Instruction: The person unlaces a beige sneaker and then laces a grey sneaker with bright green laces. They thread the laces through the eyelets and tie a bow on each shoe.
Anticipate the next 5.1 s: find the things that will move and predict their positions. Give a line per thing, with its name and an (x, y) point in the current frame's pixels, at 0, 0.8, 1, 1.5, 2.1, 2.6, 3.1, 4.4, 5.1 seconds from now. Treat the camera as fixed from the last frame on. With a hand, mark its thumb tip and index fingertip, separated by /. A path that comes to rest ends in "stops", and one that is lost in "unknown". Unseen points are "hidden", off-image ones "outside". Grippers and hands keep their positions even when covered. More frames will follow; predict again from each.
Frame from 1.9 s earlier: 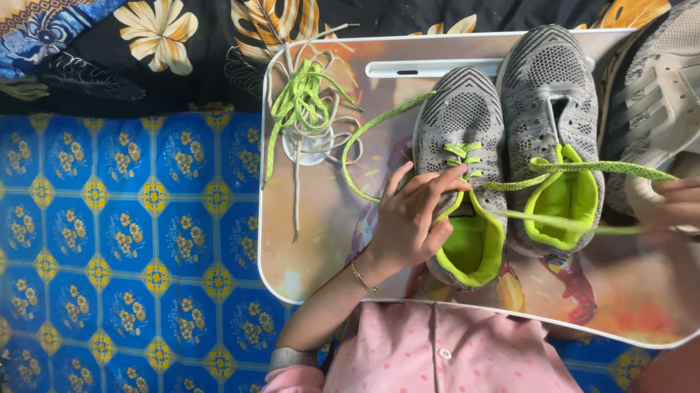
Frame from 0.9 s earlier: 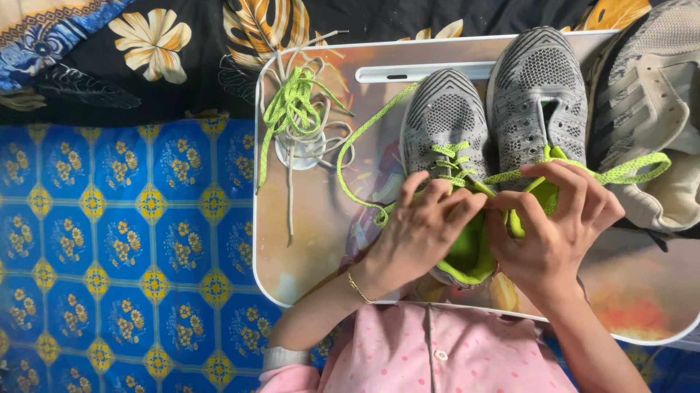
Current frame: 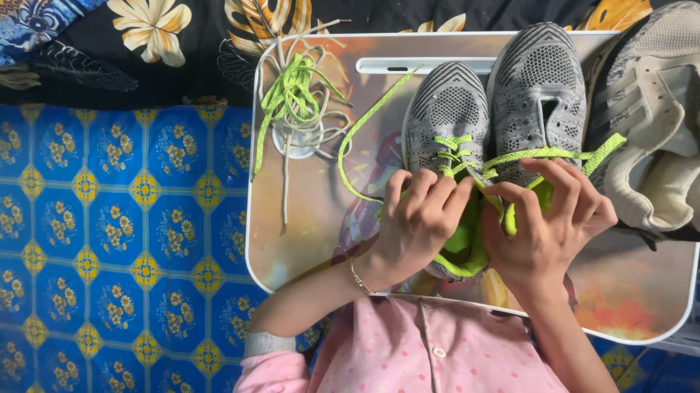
bright green shoelace: (457, 167) (438, 169) (444, 155) (430, 162) (436, 165) (439, 160) (404, 170) (443, 145) (459, 151)
left hand: (456, 202)/(466, 180) (377, 158)/(370, 148) (432, 176)/(435, 140) (400, 141)/(394, 132) (429, 165)/(419, 157) (438, 180)/(439, 155) (353, 133)/(346, 111) (443, 213)/(454, 173) (450, 211)/(459, 187)
right hand: (491, 202)/(495, 194) (486, 201)/(492, 182) (487, 201)/(497, 179) (485, 204)/(503, 178) (481, 208)/(499, 189) (477, 204)/(479, 185) (472, 207)/(471, 191) (477, 184)/(473, 165) (523, 149)/(513, 126)

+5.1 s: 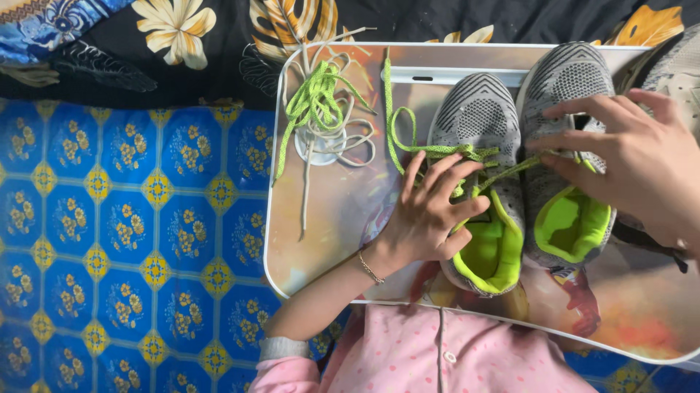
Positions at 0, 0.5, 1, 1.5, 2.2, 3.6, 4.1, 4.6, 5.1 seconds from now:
bright green shoelace: (481, 169) (479, 170) (476, 170) (497, 183) (498, 181) (496, 165) (476, 169) (482, 169) (479, 177)
left hand: (469, 228)/(480, 204) (466, 228)/(480, 204) (460, 229)/(459, 181) (458, 227)/(456, 180) (459, 223)/(457, 176) (457, 215)/(476, 190) (448, 164)/(448, 159) (488, 178)/(481, 141) (463, 166)/(449, 165)
right hand: (547, 171)/(537, 147) (540, 187)/(531, 172) (509, 208)/(497, 172) (635, 140)/(613, 130) (626, 173)/(615, 155) (522, 217)/(510, 210) (515, 217)/(502, 205) (508, 220)/(500, 211) (511, 218)/(506, 215)

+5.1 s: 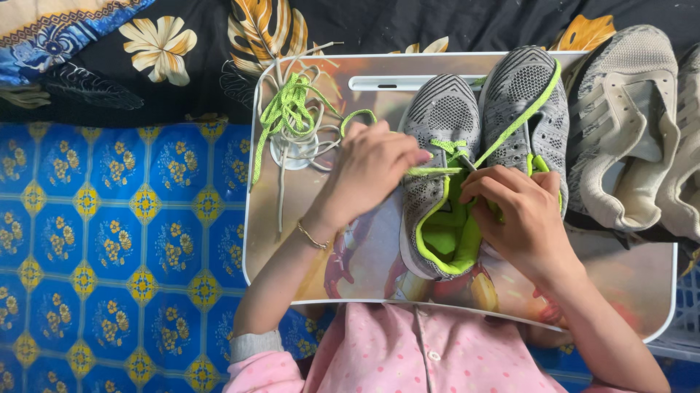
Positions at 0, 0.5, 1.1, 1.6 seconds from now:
bright green shoelace: (443, 167) (450, 155) (427, 155) (408, 147)
left hand: (427, 157)/(416, 159) (435, 151)/(434, 129) (378, 119)/(379, 107) (365, 120)/(361, 112)

